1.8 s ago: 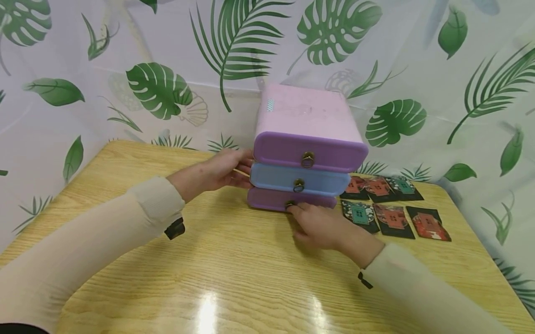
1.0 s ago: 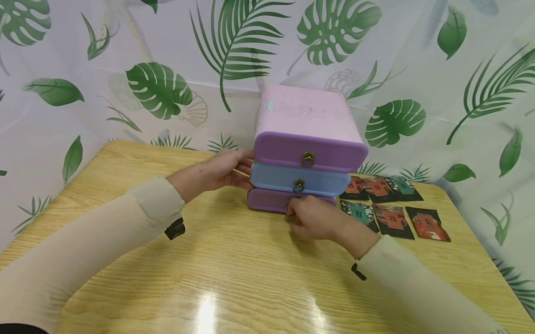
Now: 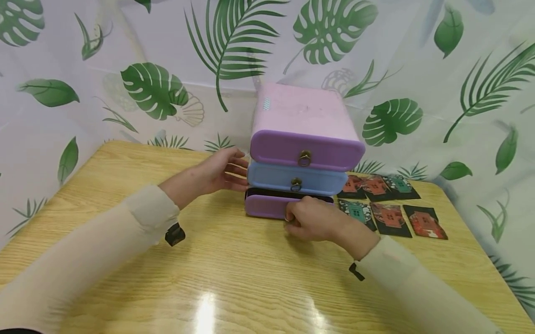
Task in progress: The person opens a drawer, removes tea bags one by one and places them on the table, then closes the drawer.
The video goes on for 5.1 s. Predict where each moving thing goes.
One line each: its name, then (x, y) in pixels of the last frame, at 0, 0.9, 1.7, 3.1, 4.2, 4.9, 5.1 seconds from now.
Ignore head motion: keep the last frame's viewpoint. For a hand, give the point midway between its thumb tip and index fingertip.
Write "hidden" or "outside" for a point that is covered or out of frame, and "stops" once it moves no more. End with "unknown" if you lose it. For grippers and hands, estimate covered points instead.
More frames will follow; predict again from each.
purple plastic drawer with ring pull: (283, 207) (283, 208) (283, 208) (288, 220) (290, 252) (291, 255) (293, 257)
left hand: (257, 162) (260, 183) stops
right hand: (295, 220) (294, 221) (296, 222) (298, 242) (302, 290) (304, 296) (303, 282)

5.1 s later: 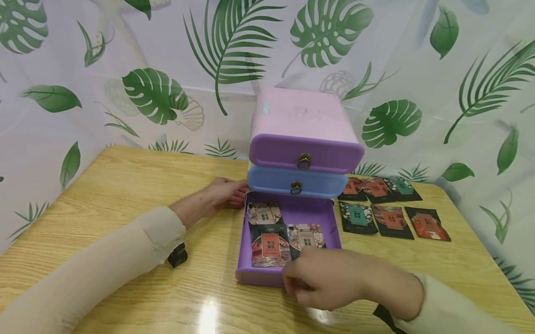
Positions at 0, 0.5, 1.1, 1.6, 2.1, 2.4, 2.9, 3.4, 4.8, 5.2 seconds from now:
black and beige tea bag: (307, 239) (307, 239) (303, 248) (303, 242) (309, 235) (334, 240) (371, 241) (369, 253) hidden hidden
right hand: (302, 285) (304, 239) (304, 242) (315, 239) (316, 230) (332, 219) (361, 218) (358, 229) (303, 234) (283, 243)

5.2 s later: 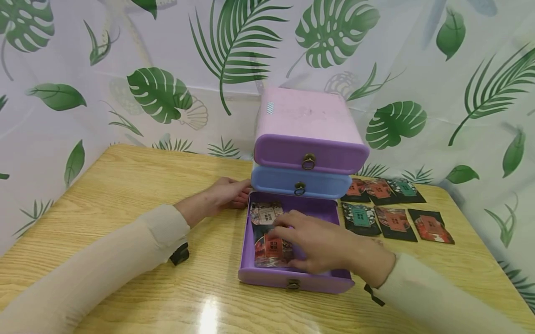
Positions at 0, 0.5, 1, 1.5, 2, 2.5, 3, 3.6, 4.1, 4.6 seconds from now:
black and red tea bag: (273, 248) (271, 252) (276, 261) (288, 256) (307, 232) (342, 225) (380, 227) (414, 245) (414, 252) (409, 260)
right hand: (286, 244) (275, 246) (280, 249) (296, 242) (316, 227) (348, 220) (386, 222) (409, 227) (418, 238) (399, 222)

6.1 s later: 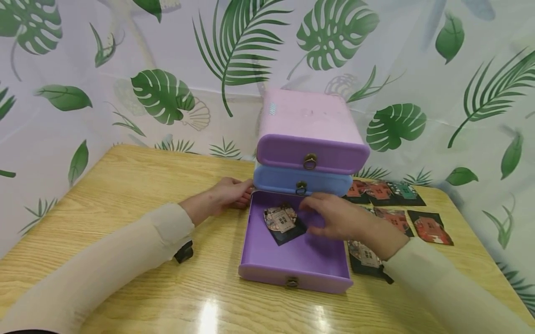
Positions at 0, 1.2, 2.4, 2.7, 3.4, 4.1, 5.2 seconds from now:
black and beige tea bag: (284, 223) (289, 231) (338, 206) (362, 207) (444, 233) (448, 257) (441, 273)
right hand: (308, 217) (296, 225) (347, 207) (372, 210) (434, 231) (441, 253) (395, 242)

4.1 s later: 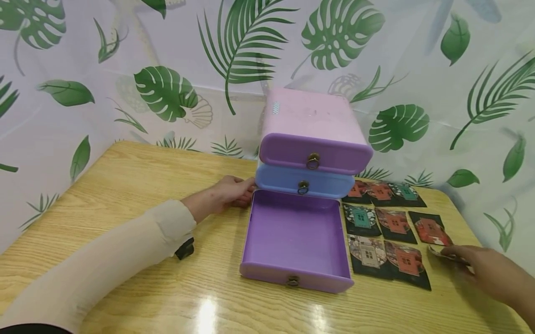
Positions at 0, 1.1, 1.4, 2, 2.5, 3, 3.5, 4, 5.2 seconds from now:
purple plastic drawer with ring pull: (297, 256) (297, 256) (297, 256) (297, 256) (296, 255) (297, 254) (297, 253) (297, 250) (296, 242)
black and beige tea bag: (450, 259) (445, 272) stops
right hand: (441, 254) (396, 242) (369, 244) (311, 294) (298, 297) (300, 291) (302, 290) (302, 282) (303, 272)

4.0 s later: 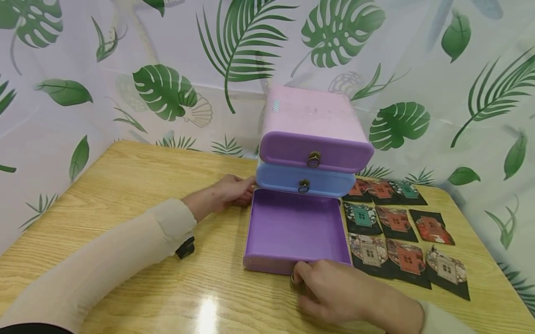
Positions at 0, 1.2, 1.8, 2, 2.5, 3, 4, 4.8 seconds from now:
purple plastic drawer with ring pull: (298, 249) (297, 241) (297, 232) (297, 229) (296, 223) (295, 217) (291, 207) hidden
right hand: (303, 281) (304, 271) (304, 257) (305, 252) (304, 243) (303, 235) (302, 219) unknown

